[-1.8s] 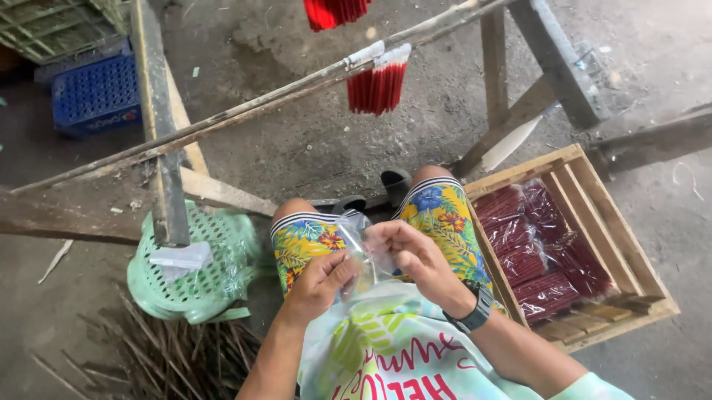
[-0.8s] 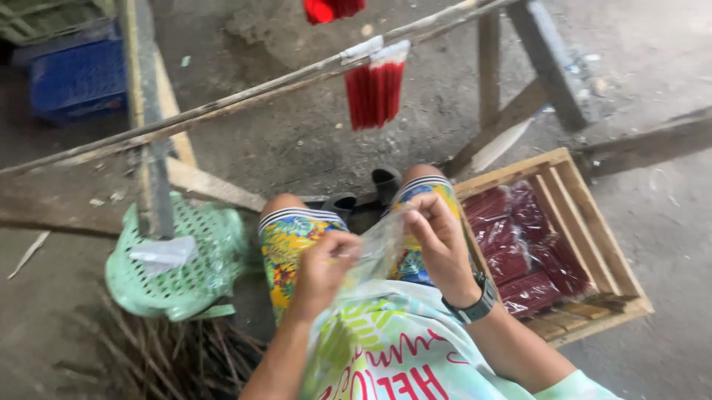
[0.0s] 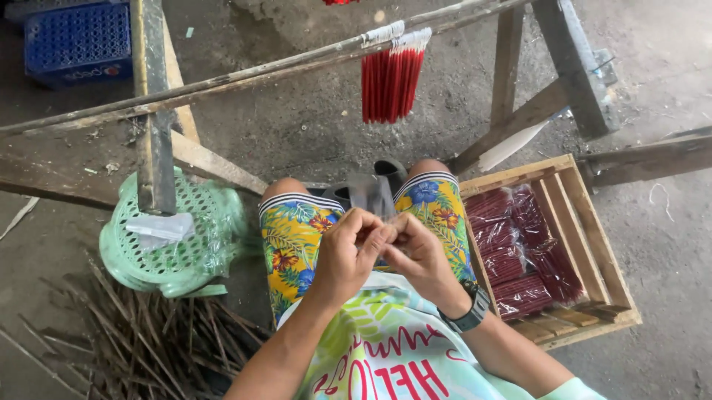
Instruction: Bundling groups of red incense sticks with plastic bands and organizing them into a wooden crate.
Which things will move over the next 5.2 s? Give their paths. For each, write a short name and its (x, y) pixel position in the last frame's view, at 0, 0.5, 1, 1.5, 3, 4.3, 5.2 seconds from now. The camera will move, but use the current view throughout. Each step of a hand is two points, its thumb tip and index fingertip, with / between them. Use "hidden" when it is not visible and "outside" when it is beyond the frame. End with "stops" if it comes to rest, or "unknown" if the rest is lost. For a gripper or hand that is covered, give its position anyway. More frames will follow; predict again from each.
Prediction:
clear plastic bag: (372, 200) (385, 228) (376, 237) (372, 238) (370, 241) (394, 217) (386, 222)
bundle of red sticks with white loops: (405, 80) (405, 80) (405, 80) (409, 138) (405, 90) (363, 164) (365, 168)
bundle of red sticks with white loops: (376, 78) (376, 78) (376, 78) (376, 131) (367, 70) stops
long brown wooden rod: (300, 70) (300, 70) (337, 54) (384, 100) (377, 62) (339, 106) (349, 106)
long grey wooden rod: (300, 59) (300, 59) (337, 46) (373, 93) (336, 51) stops
left hand: (387, 227)/(380, 230) (368, 217)/(370, 231) (348, 72)/(330, 36) (345, 120)/(321, 90) (423, 64)/(415, 55) (378, 151)/(384, 140) (388, 146)/(381, 138)
right hand: (381, 247)/(390, 243) (392, 235)/(401, 236) (395, 240)/(392, 237) (390, 244)/(389, 236) (385, 250)/(382, 247) (401, 210)/(402, 212) (392, 208)/(391, 207)

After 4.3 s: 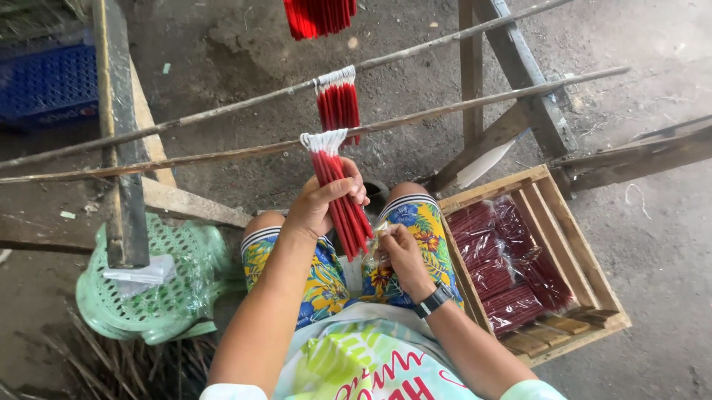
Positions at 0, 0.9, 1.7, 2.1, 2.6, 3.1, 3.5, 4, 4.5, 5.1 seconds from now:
clear plastic bag: (376, 242) (368, 248) (369, 246) (354, 248) (351, 251) (335, 227) (343, 212) (337, 212) (329, 222) (349, 218)
bundle of red sticks with white loops: (339, 194) (345, 197) (339, 186) (333, 194) (336, 191) (330, 173) (336, 171) (341, 170) (343, 179) (362, 168)
bundle of red sticks with white loops: (338, 106) (338, 106) (338, 106) (338, 106) (338, 106) (338, 106) (338, 106) (338, 77) (312, 162) (324, 177)
long brown wooden rod: (311, 141) (324, 139) (319, 145) (327, 129) stops
long grey wooden rod: (306, 86) (306, 86) (306, 86) (306, 86) (306, 86) (306, 86) (306, 86) (319, 66) (306, 117) (322, 132)
left hand: (352, 183)/(357, 171) (362, 177)/(355, 169) (359, 170)/(351, 165) (336, 209)/(329, 187) (327, 244)/(326, 235) (323, 225)/(320, 198) (297, 154)/(269, 119) (277, 66)/(295, 60) (329, 122)/(337, 100) (353, 140)/(348, 150)
right hand: (383, 234)/(384, 237) (373, 234)/(372, 232) (354, 226)/(356, 201) (338, 237)/(334, 220) (348, 230)/(340, 210) (338, 225)/(326, 209) (357, 220)/(358, 213) (346, 235)/(348, 233) (349, 242)/(347, 243) (360, 233)/(360, 223)

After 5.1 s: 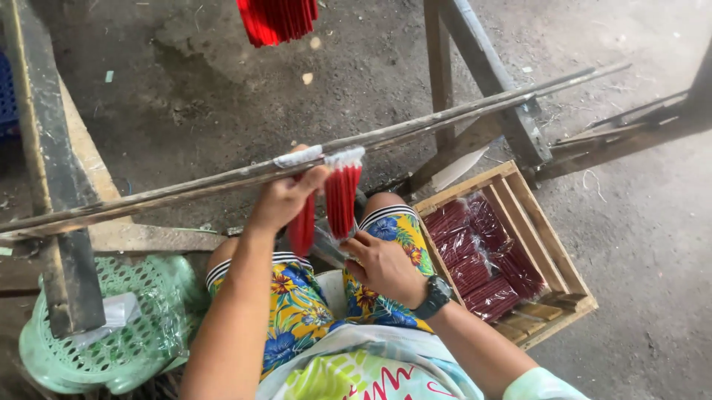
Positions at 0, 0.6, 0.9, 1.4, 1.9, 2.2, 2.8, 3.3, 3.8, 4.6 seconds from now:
clear plastic bag: (332, 247) (341, 244) (347, 255) (341, 249) (343, 250) (342, 253) (341, 248) (339, 235) (335, 230) (351, 210)
bundle of red sticks with white loops: (342, 194) (357, 187) (361, 182) (359, 180) (361, 183) (359, 184) (365, 177) (369, 169) (361, 174) (376, 173)
bundle of red sticks with white loops: (301, 209) (304, 212) (325, 199) (323, 192) (323, 194) (317, 190) (330, 183) (338, 178) (337, 183) (346, 182)
left hand: (331, 170)/(326, 180) (325, 212)/(324, 196) (339, 181)/(330, 171) (338, 171)/(329, 170) (347, 186)/(324, 177) (347, 196)/(315, 177) (338, 226)/(333, 206) (330, 213)/(334, 217) (327, 221)/(332, 225) (325, 192)/(327, 197)
right hand: (345, 261)/(344, 251) (355, 250)/(349, 244) (349, 266)/(348, 253) (342, 277)/(338, 243) (346, 277)/(340, 254) (350, 273)/(345, 260) (356, 248)/(352, 241) (349, 227)/(346, 226) (364, 217)/(359, 217) (376, 196)/(369, 197)

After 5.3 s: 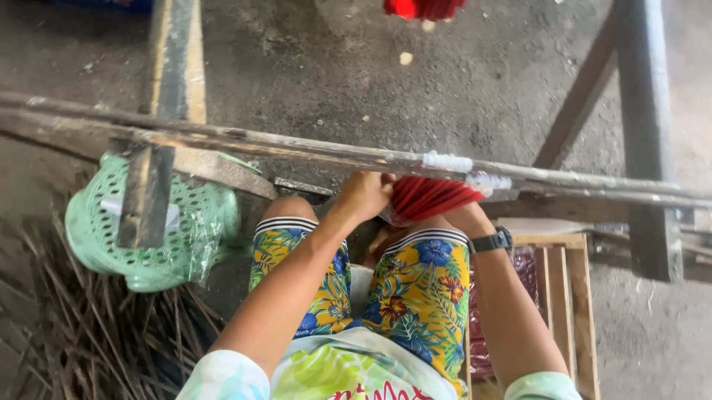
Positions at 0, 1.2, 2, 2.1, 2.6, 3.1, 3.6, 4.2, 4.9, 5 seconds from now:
clear plastic bag: (398, 217) (400, 193) (433, 210) (433, 208) (437, 282) outside outside outside outside outside
bundle of red sticks with white loops: (456, 196) (475, 174) (465, 188) (466, 191) (471, 258) outside outside hidden hidden hidden
bundle of red sticks with white loops: (423, 191) (436, 170) (439, 182) (436, 182) (436, 247) outside outside hidden hidden hidden
long brown wooden rod: (384, 166) (384, 166) (384, 166) (384, 166) (427, 203) outside outside outside outside outside
long grey wooden rod: (373, 154) (373, 154) (373, 154) (373, 154) (415, 173) (342, 384) outside outside outside outside
left hand: (391, 186)/(391, 186) (402, 171)/(405, 176) (427, 213)/(418, 185) (422, 222)/(409, 199) (411, 247)/(376, 212) outside outside outside outside outside
right hand: (438, 216)/(430, 214) (450, 185)/(452, 182) (436, 189)/(433, 171) (438, 181)/(431, 192) (461, 236)/(455, 241) outside outside outside outside outside

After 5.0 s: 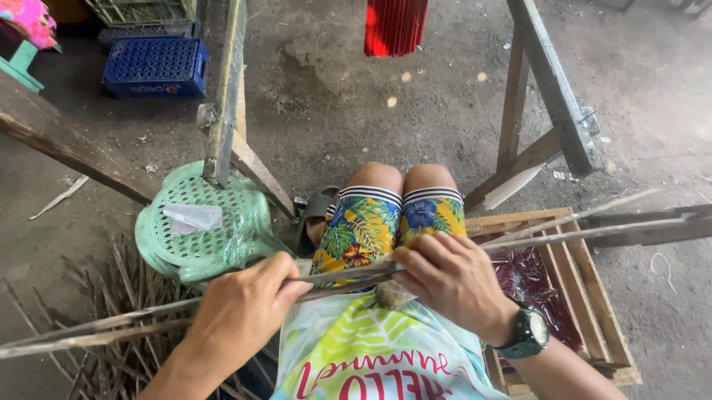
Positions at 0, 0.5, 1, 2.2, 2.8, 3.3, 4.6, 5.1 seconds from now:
clear plastic bag: (393, 294) (391, 298) (380, 277) (374, 274) (400, 271) (392, 277) (452, 258) (411, 223)
bundle of red sticks with white loops: hidden hidden hidden (377, 270) (404, 268) (397, 272) (460, 254) (422, 232)
bundle of red sticks with white loops: hidden hidden hidden (364, 265) (394, 264) (387, 267) (446, 247) (406, 225)
long brown wooden rod: (345, 289) (366, 294) (412, 282) (356, 295) (296, 305) (133, 294) hidden hidden
long grey wooden rod: (339, 274) (266, 293) (2, 323) (132, 265) (132, 265) (132, 265) hidden hidden
left hand: (306, 288)/(285, 285) (240, 311)/(241, 295) outside/(6, 338) (328, 313)/(327, 300) (181, 329)/(192, 308) outside (421, 257)/(419, 261) (404, 185)/(394, 163)
right hand: (392, 273)/(397, 255) (381, 274)/(390, 262) (390, 259)/(398, 257) (390, 292)/(391, 277) (416, 287)/(417, 275) (419, 284)/(421, 281) (487, 240)/(487, 250) (404, 254)/(405, 233)

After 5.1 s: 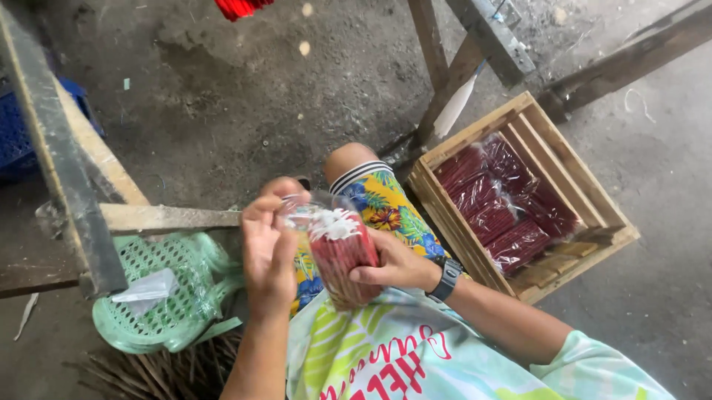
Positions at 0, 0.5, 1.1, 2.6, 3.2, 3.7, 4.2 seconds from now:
clear plastic bag: (337, 250) (428, 190) (522, 174) hidden hidden hidden hidden
bundle of red sticks with white loops: (353, 256) (439, 196) (525, 178) hidden hidden hidden hidden
bundle of red sticks with white loops: (333, 256) (426, 190) (516, 170) hidden hidden hidden hidden
pair of long wooden rods: hidden hidden hidden outside (218, 82) (218, 132) (236, 116)
bunch of red sticks with white loops: (243, 8) hidden hidden outside (286, 96) (297, 129) (344, 114)
left hand: (296, 236)/(282, 200) (362, 197)/(360, 147) (291, 189)/(277, 183) outside (230, 78)/(220, 66) (206, 130)/(201, 133) (224, 244)/(207, 246)
right hand: (350, 275)/(344, 250) (445, 212)/(435, 182) (525, 168)/(526, 166) (452, 203)/(450, 195) (364, 132)/(354, 117) (345, 105)/(333, 82) (385, 75)/(393, 79)

